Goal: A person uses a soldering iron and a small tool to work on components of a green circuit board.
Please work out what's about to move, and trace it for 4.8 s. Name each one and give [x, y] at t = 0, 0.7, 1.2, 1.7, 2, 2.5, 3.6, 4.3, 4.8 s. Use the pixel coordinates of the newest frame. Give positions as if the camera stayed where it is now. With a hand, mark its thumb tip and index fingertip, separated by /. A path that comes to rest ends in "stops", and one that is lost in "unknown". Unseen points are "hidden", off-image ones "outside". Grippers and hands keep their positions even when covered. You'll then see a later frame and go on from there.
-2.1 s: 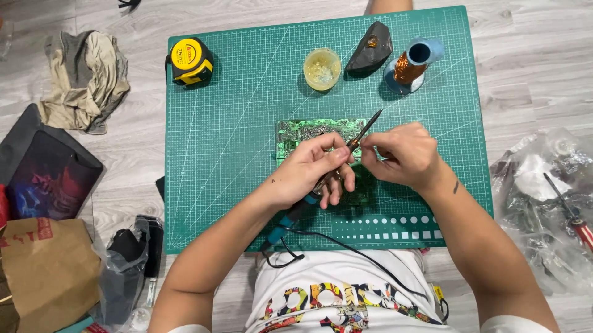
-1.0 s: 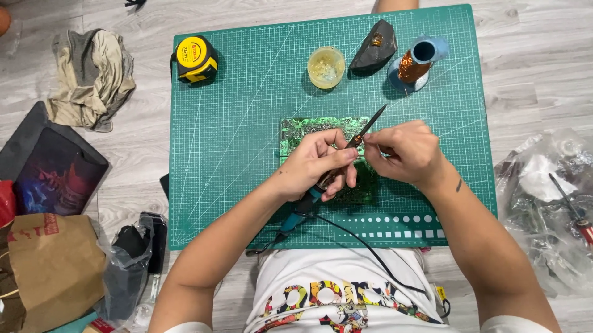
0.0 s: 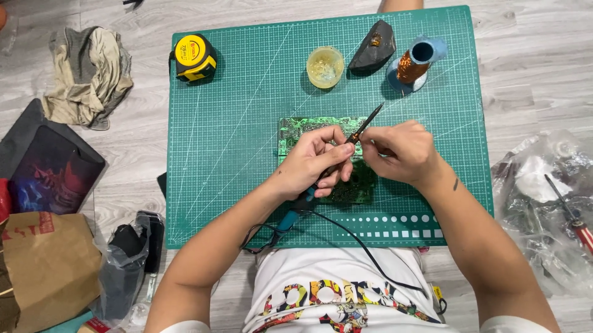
teal and black soldering iron: [322, 178] [323, 178] [323, 180] [319, 187] [318, 190] [318, 189] [326, 188] [328, 188] [331, 181]
left hand: [347, 145]/[344, 152] [348, 148]/[345, 156] [345, 137]/[340, 168] [343, 140]/[329, 170] [342, 143]/[328, 171] [333, 142]/[328, 172] [349, 142]/[327, 169] [342, 151]/[334, 172] [350, 141]/[365, 165]
right hand: [365, 132]/[360, 137] [367, 132]/[359, 136] [364, 136]/[357, 141] [361, 144]/[350, 145] [361, 144]/[347, 150] [358, 141]/[350, 153] [364, 141]/[356, 152] [368, 144]/[358, 155] [367, 139]/[360, 137]

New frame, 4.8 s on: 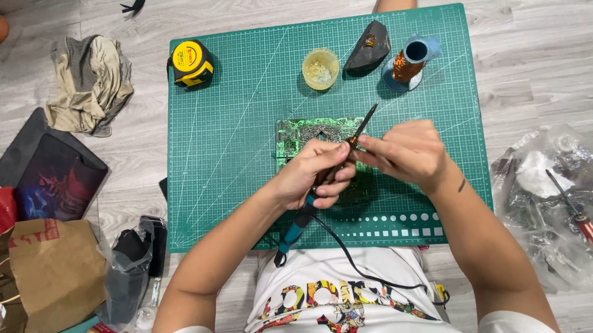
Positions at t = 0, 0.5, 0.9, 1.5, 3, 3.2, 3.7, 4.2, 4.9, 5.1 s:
left hand: [344, 142]/[360, 165] [342, 144]/[345, 151] [341, 139]/[349, 154] [344, 152]/[346, 153] [336, 148]/[340, 150] [335, 147]/[338, 151] [334, 146]/[343, 161] stops

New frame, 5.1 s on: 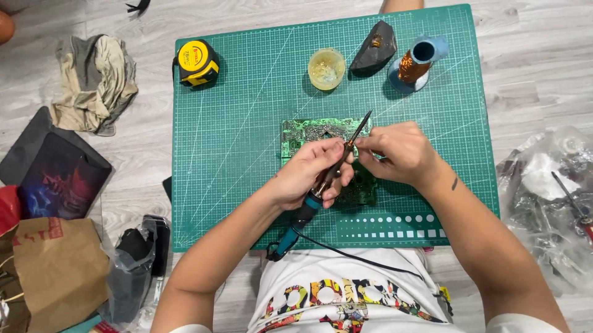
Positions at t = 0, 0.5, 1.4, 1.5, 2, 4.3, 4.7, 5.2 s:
teal and black soldering iron: [323, 183] [326, 183] [315, 142] [313, 140] [329, 125] [327, 129] [321, 182] [318, 169]
left hand: [339, 141]/[348, 159] [354, 139]/[352, 170] [300, 73]/[308, 106] [287, 67]/[298, 98] [295, 50]/[309, 78] [342, 69]/[335, 101] [340, 130]/[336, 161] [312, 121]/[322, 151]
right hand: [356, 141]/[358, 144] [363, 140]/[358, 141] [311, 277]/[302, 231] [323, 275]/[316, 221] [364, 302]/[357, 294] [545, 230]/[558, 187] [349, 144]/[348, 125] [340, 124]/[334, 120]

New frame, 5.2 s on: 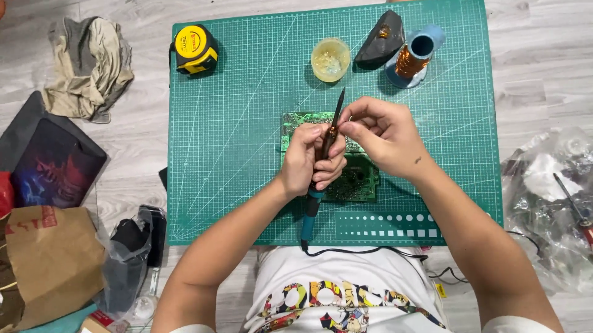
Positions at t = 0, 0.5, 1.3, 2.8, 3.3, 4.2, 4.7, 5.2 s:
left hand: [316, 119]/[326, 150] [344, 147]/[351, 149] [338, 125]/[352, 143] [346, 138]/[356, 147] [341, 134]/[343, 136] [339, 132]/[349, 140] [344, 134]/[354, 140] [344, 134]/[352, 142]
right hand: [345, 122]/[339, 118] [348, 127]/[345, 127] [358, 117]/[352, 114] [357, 121]/[355, 118] [361, 122]/[351, 122] [365, 112]/[356, 122] stops

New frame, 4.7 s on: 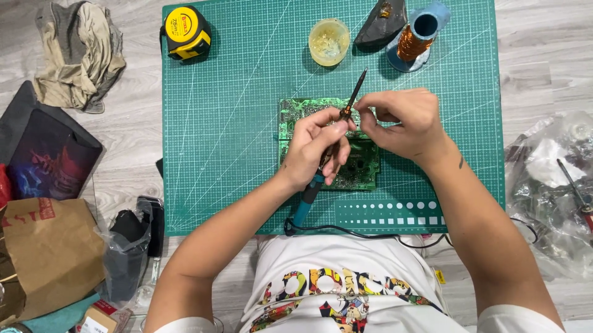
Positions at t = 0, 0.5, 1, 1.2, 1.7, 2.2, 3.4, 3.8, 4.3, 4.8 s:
left hand: [341, 121]/[352, 128] [341, 121]/[349, 130] [337, 113]/[356, 125] [346, 124]/[351, 122] [340, 118]/[342, 126] [339, 113]/[351, 127] [339, 120]/[347, 114] [334, 114]/[349, 116] [340, 121]/[346, 114] [333, 113]/[347, 126]
right hand: [365, 100]/[356, 104] [364, 98]/[357, 106] [366, 100]/[360, 104] [367, 102]/[360, 104] [364, 100]/[361, 108] [366, 101]/[363, 109] [363, 103]/[360, 111] [364, 103]/[361, 109] [363, 104]/[359, 112] [354, 112]/[350, 113]

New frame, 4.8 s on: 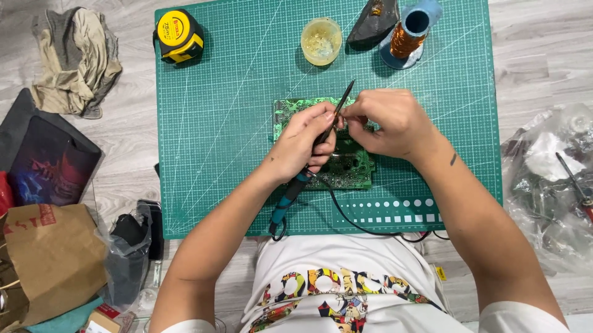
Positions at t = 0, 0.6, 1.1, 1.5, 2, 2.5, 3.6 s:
teal and black soldering iron: [313, 159] [306, 168] [303, 172] [303, 181] [276, 255] [253, 206] [257, 156]
blue spool of copper wire: [409, 36] [408, 40] [403, 45] [398, 56] [386, 45] [400, 32] [418, 0]
left hand: [327, 111]/[342, 124] [330, 119]/[339, 142] [335, 126]/[341, 146] [332, 140]/[339, 157] [294, 240]/[300, 249] [255, 165]/[261, 183] [223, 115]/[241, 127]
right hand: [348, 110]/[344, 112] [349, 110]/[359, 118] [348, 100]/[369, 116] [351, 92]/[374, 109] [355, 55]/[369, 87] [366, 47]/[371, 65] [348, 261]/[325, 210]

